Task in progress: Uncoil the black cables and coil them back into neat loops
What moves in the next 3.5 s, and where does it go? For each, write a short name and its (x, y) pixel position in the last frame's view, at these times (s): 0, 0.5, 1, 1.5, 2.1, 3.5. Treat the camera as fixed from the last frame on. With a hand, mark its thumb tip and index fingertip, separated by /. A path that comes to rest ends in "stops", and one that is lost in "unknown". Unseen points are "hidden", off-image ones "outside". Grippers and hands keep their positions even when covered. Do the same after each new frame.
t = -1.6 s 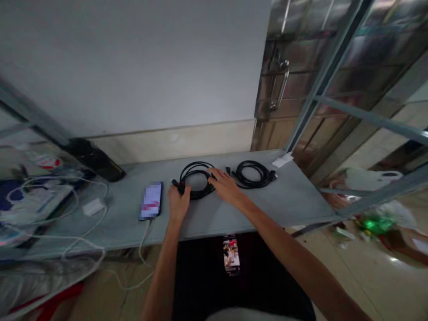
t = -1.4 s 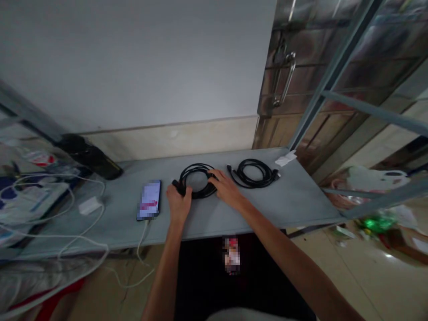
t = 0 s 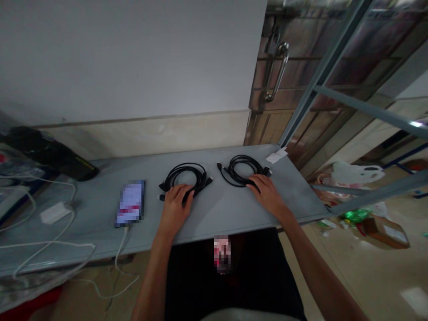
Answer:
black cable: (245, 169) (248, 169) (253, 164) (246, 181) (229, 210) (239, 209)
left hand: (193, 193)/(194, 187) (192, 193)/(193, 188) (191, 192)/(192, 189) (205, 204)/(208, 200) (213, 210)/(221, 205) (177, 212)/(190, 205)
right hand: (249, 186)/(247, 180) (250, 184)/(251, 181) (262, 161)/(261, 165) (255, 184)/(254, 191) (253, 217)/(244, 216) (305, 214)/(291, 215)

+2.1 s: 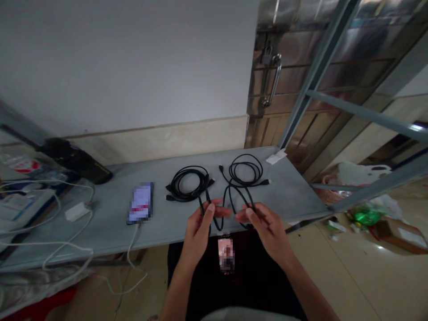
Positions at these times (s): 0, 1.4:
black cable: (227, 206) (237, 205)
left hand: (213, 205)/(221, 201) (181, 207)/(193, 202)
right hand: (248, 210)/(241, 211) (297, 207)/(286, 210)

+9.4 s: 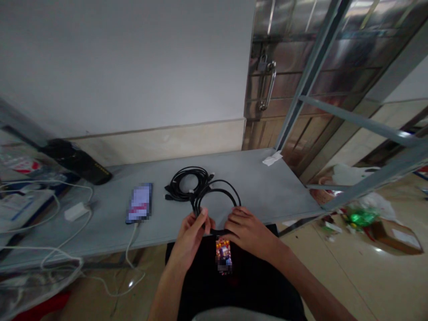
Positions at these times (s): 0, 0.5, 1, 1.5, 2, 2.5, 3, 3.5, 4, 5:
black cable: (217, 207) (220, 201) (191, 174) (189, 180) (208, 174) hidden hidden hidden hidden hidden
bundle of coiled black cables: hidden hidden (190, 184) (190, 184) (208, 177) (214, 175) (218, 174) (218, 175) (218, 173) (227, 178)
left hand: (208, 210)/(209, 227) (212, 210)/(211, 212) (181, 182)/(179, 185) (180, 186)/(164, 178) (200, 176)/(188, 167) (199, 173)/(195, 168) (199, 169)/(199, 168) (199, 169)/(199, 169) (196, 169)/(197, 170) (189, 168)/(196, 172)
right hand: (222, 237)/(227, 234) (237, 208)/(229, 209) (210, 185)/(204, 187) (211, 179)/(202, 170) (233, 168)/(227, 161) (202, 188)/(208, 181) (205, 189)/(216, 185) (206, 188)/(217, 186) (205, 190)/(216, 187) (216, 195)/(226, 192)

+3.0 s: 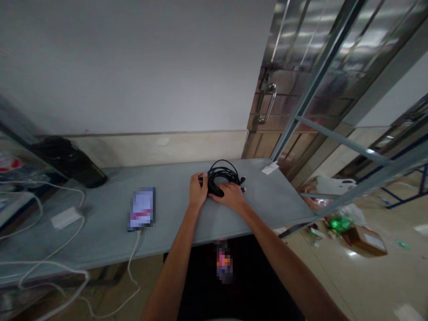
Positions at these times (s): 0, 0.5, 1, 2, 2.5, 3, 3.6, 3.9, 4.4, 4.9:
bundle of coiled black cables: (223, 180) (223, 181) (223, 180) (230, 185) (231, 185) (235, 185) (250, 177) stops
left hand: (206, 175)/(204, 174) (206, 174)/(205, 174) (204, 174)/(204, 176) (198, 174)/(202, 178) (208, 179)/(209, 179) (210, 181)/(211, 179) (213, 182)/(213, 180) stops
right hand: (210, 195)/(220, 192) (211, 194)/(221, 192) (210, 195)/(220, 193) (222, 201)/(230, 198) (222, 201)/(232, 199) (226, 198)/(236, 196) (248, 183)/(254, 178) (262, 173)/(263, 176) (268, 172)/(266, 176) (266, 172)/(265, 177)

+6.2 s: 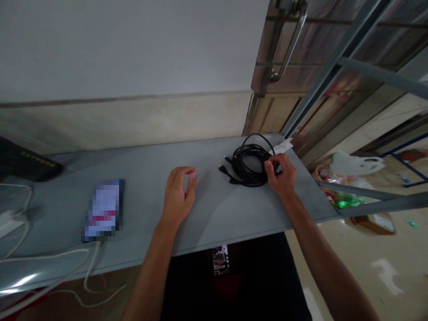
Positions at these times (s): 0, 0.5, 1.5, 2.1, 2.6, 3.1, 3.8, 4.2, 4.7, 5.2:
black cable: hidden (255, 160) (317, 123) (395, 113) (244, 192) (213, 213) (231, 219) (240, 224) (222, 220) (190, 216)
left hand: (194, 176)/(196, 172) (195, 176)/(196, 172) (194, 177)/(197, 174) (219, 214)/(210, 182) (187, 257)/(213, 266) (192, 246)/(198, 224) (75, 226)/(110, 210) (42, 245)/(75, 227) (131, 218)/(163, 207) (169, 190)/(192, 181)
right hand: (266, 162)/(269, 166) (244, 175)/(255, 175) (366, 112)/(329, 136) unknown

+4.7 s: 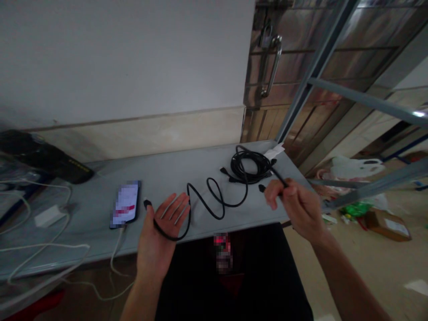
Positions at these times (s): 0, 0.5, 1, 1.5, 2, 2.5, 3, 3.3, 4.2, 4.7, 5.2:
black cable: (217, 196) (195, 196) (198, 182) (190, 168) (193, 171) (194, 175) (194, 171) stops
left hand: (152, 201)/(175, 196) (179, 181)/(196, 173) (187, 172)/(195, 179) (178, 170)/(176, 167) (181, 173)/(183, 162) (183, 171)/(183, 168) (181, 163)/(179, 162) (165, 158)/(166, 158) (162, 158)/(165, 158) stops
right hand: (286, 187)/(273, 202) (210, 211)/(210, 218) (192, 223)/(199, 205) (204, 179)/(200, 178) (213, 176)/(202, 175) (217, 179)/(198, 171) (217, 166)/(205, 160) (224, 151)/(220, 153) stops

